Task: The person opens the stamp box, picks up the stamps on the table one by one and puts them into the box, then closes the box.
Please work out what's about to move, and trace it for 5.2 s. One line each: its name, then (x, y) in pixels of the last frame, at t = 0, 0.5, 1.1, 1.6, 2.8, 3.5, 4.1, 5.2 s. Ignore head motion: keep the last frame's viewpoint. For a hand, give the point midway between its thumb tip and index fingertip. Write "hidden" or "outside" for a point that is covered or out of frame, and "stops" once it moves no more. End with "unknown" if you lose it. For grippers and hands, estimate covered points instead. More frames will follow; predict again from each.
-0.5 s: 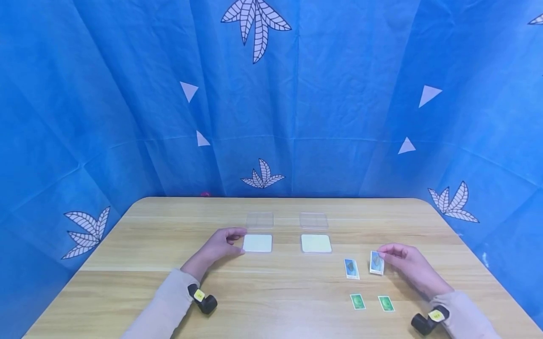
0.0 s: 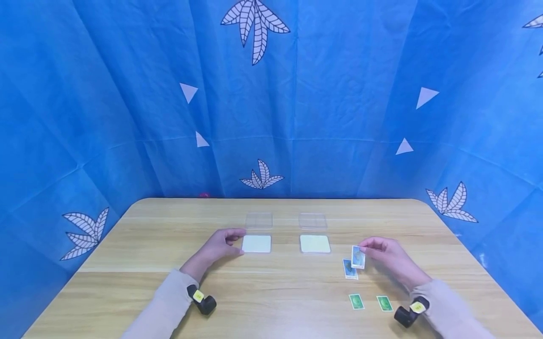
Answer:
blue postage stamp: (358, 257) (323, 254) (288, 249) (266, 246) (250, 240) stops
right hand: (357, 248) (322, 246) (287, 241) (264, 237) (250, 234) stops

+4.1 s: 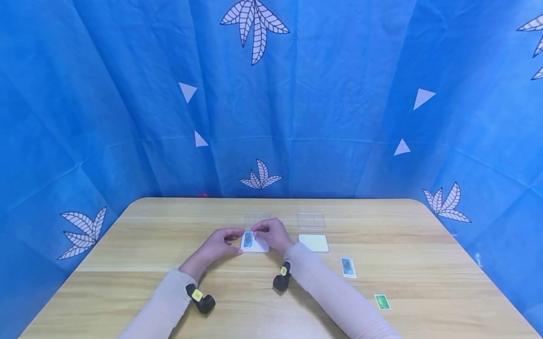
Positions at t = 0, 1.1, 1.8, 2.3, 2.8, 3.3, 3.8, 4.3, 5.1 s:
right hand: (249, 233) (252, 231) (265, 231) (278, 240) (294, 248) (320, 252) (334, 255) (340, 257) (345, 262)

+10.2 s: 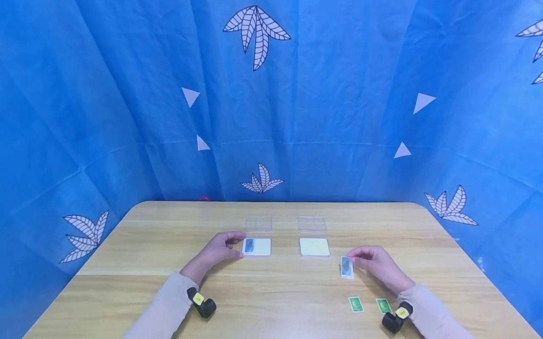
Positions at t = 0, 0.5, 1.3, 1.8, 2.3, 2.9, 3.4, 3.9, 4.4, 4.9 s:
blue postage stamp: (347, 266) (339, 262) (304, 250) (285, 246) (270, 244) (264, 245) stops
right hand: (347, 259) (340, 253) (307, 243) (287, 239) (271, 237) (265, 238) stops

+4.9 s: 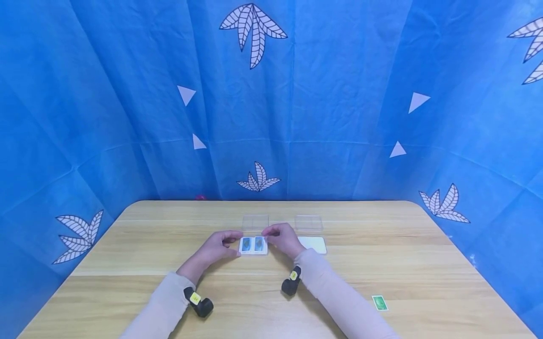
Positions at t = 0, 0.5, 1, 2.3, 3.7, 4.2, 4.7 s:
left hand: (238, 245) (238, 245) (238, 245) (256, 238) (297, 238) stops
right hand: (260, 237) (260, 238) (263, 236) (311, 237) (363, 278) (375, 290) (382, 294)

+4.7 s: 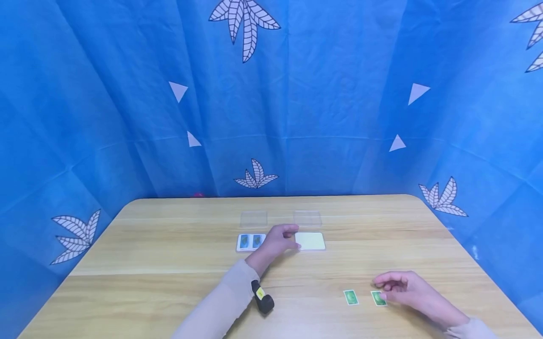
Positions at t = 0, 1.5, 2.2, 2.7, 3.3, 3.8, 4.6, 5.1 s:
green postage stamp: (378, 299) (378, 297) (376, 298) (376, 298) (375, 296) (371, 288) (344, 263) (330, 252)
right hand: (377, 290) (378, 297) (377, 297) (376, 298) (374, 292) (371, 285) (344, 261) (330, 249)

